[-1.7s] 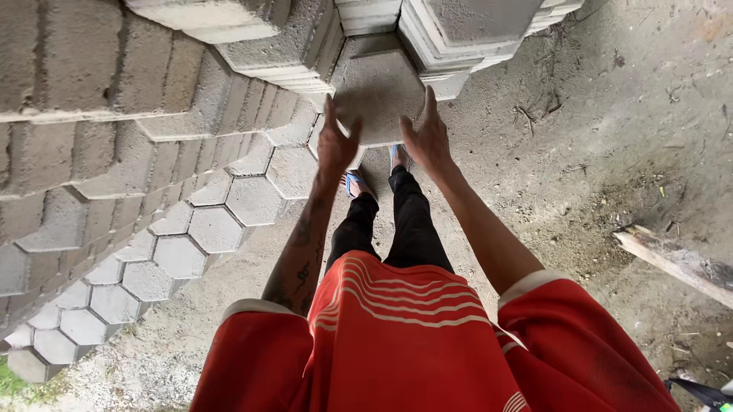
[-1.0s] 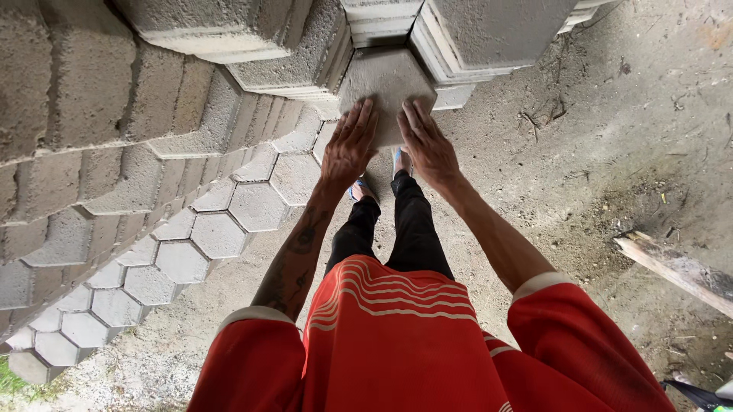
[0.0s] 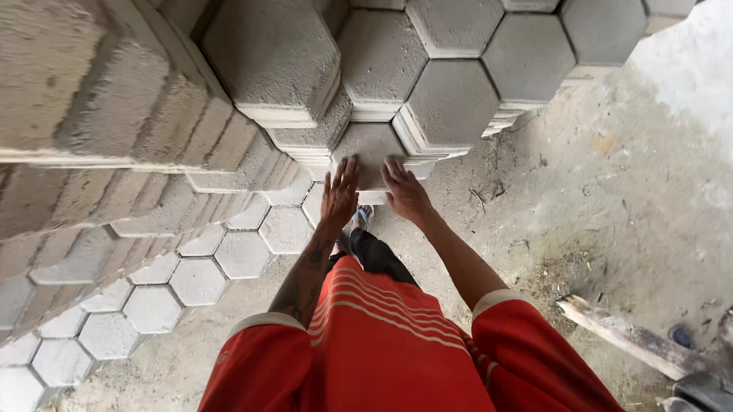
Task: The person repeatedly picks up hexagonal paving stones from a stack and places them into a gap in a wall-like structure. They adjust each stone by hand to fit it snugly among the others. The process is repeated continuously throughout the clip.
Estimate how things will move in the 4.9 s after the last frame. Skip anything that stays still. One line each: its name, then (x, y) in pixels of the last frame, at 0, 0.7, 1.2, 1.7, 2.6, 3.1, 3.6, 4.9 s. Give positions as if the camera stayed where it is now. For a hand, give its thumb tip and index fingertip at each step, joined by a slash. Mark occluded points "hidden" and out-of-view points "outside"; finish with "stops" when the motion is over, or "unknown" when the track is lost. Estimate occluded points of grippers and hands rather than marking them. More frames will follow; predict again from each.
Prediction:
hexagonal concrete paving stone: (273, 55) (273, 55) (280, 80) (291, 92) (429, 205) (392, 189) (385, 171) (381, 147)
left hand: (356, 195)/(359, 167) (294, 153)/(273, 131) (279, 138)/(275, 151) (277, 134)/(250, 130) (391, 215)/(378, 186) (371, 189)/(354, 174) (371, 180)/(343, 164) (369, 185)/(364, 160)
right hand: (388, 196)/(382, 168) (328, 42)/(341, 24) (331, 126)/(350, 110) (296, 45)/(315, 14) (478, 222)/(479, 202) (432, 182)/(430, 182) (408, 181)/(423, 166) (385, 188)/(385, 160)

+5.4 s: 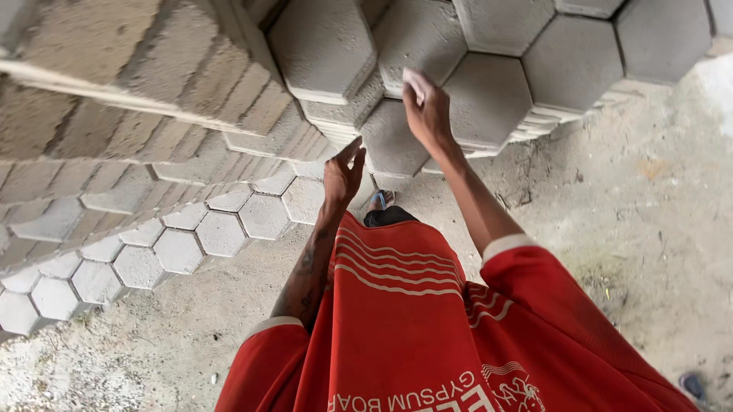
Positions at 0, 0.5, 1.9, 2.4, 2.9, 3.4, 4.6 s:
hexagonal concrete paving stone: (324, 46) (324, 46) (372, 122) (442, 199) (410, 170) (415, 167) (418, 132)
left hand: (363, 151)/(360, 138) (312, 143)/(312, 127) (338, 134)/(322, 119) (406, 197)/(400, 174) (387, 163)/(372, 151) (397, 205)/(389, 168) (397, 178)/(402, 145)
right hand: (406, 86)/(403, 70) (363, 59)/(379, 45) (415, 104)/(416, 96) (497, 218)/(489, 205) (449, 163)/(450, 166) (407, 208)/(428, 174) (419, 176)/(420, 155)

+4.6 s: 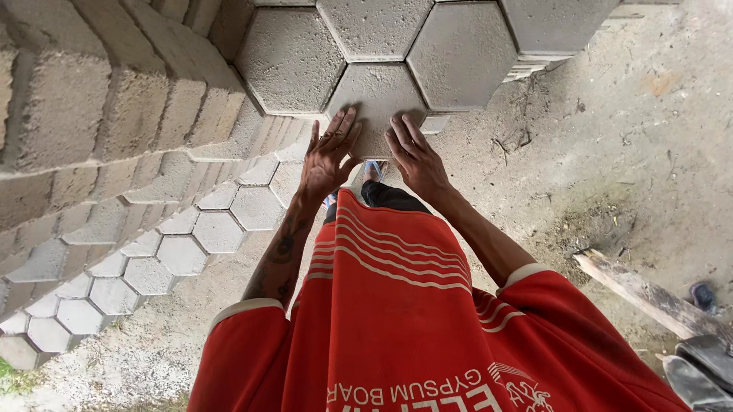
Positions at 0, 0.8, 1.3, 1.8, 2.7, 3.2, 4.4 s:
hexagonal concrete paving stone: (376, 108) (316, 168) stops
hexagonal concrete paving stone: hidden outside outside outside outside (239, 235) (322, 155)
left hand: (365, 161)/(363, 125) (110, 241)/(104, 222) outside outside outside (175, 286)/(146, 259) (301, 160)/(293, 148)
right hand: (387, 156)/(383, 133) (231, 161)/(229, 137) outside outside outside (242, 279)/(252, 241) (330, 152)/(342, 144)

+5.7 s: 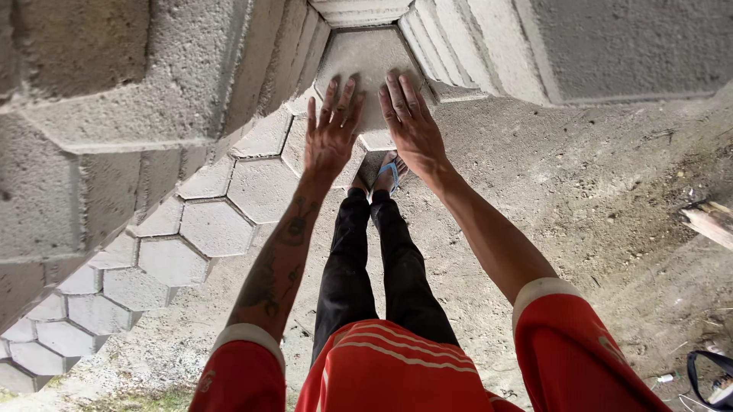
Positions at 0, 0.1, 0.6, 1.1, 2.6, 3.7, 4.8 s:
hexagonal concrete paving stone: (369, 80) (367, 79) (369, 64) stops
left hand: (353, 126)/(363, 92) (352, 130)/(363, 94) (343, 210)/(335, 178) (249, 318)/(240, 279) unknown
right hand: (402, 112)/(382, 89) (405, 117)/(382, 89) (405, 200)/(411, 170) (400, 293)/(414, 255) unknown

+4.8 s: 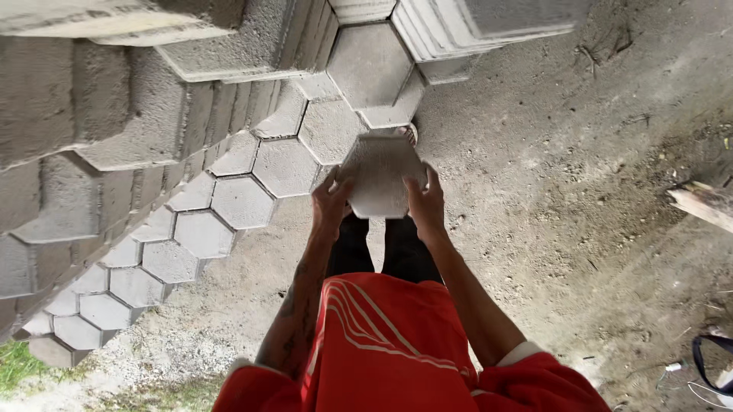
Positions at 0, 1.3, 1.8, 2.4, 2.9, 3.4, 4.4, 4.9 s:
hexagonal concrete paving stone: (381, 176) (373, 91) (373, 73) (373, 52) stops
left hand: (355, 175)/(338, 164) (358, 117)/(359, 88) (355, 116)/(357, 74) (340, 183)/(327, 169) (222, 235)/(220, 211) unknown
right hand: (404, 174)/(423, 162) (390, 120)/(380, 87) (400, 96)/(384, 68) (416, 178)/(429, 155) (418, 170)/(418, 145) unknown

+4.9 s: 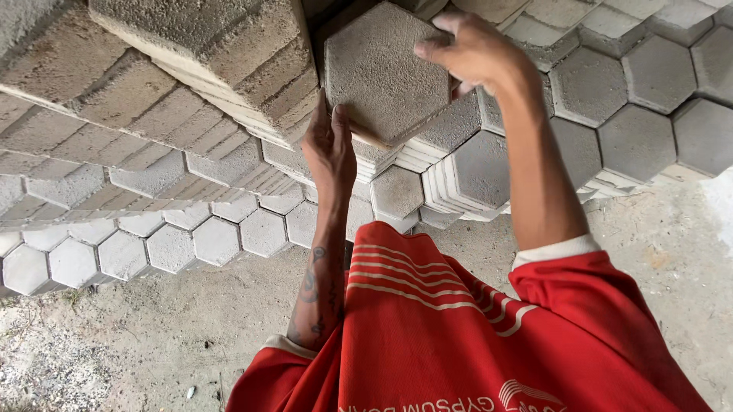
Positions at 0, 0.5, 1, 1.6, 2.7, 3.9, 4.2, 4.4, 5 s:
hexagonal concrete paving stone: (386, 73) (410, 125) (455, 259) (408, 218) (406, 195) (411, 182) (406, 189) stops
left hand: (339, 107)/(320, 87) (357, 152)/(343, 113) (407, 250)/(414, 227) (380, 218)/(376, 205) (387, 218)/(396, 203) (387, 209)/(396, 193) (360, 245)/(354, 237) (355, 217)/(353, 211) (373, 123)/(341, 111)
right hand: (418, 52)/(439, 21) (452, 127)/(462, 102) (480, 277)/(490, 269) (421, 223)/(429, 223) (397, 231)/(400, 207) (399, 217)/(409, 199) (399, 254)/(409, 245) (405, 247)/(408, 241) (450, 40)/(453, 34)

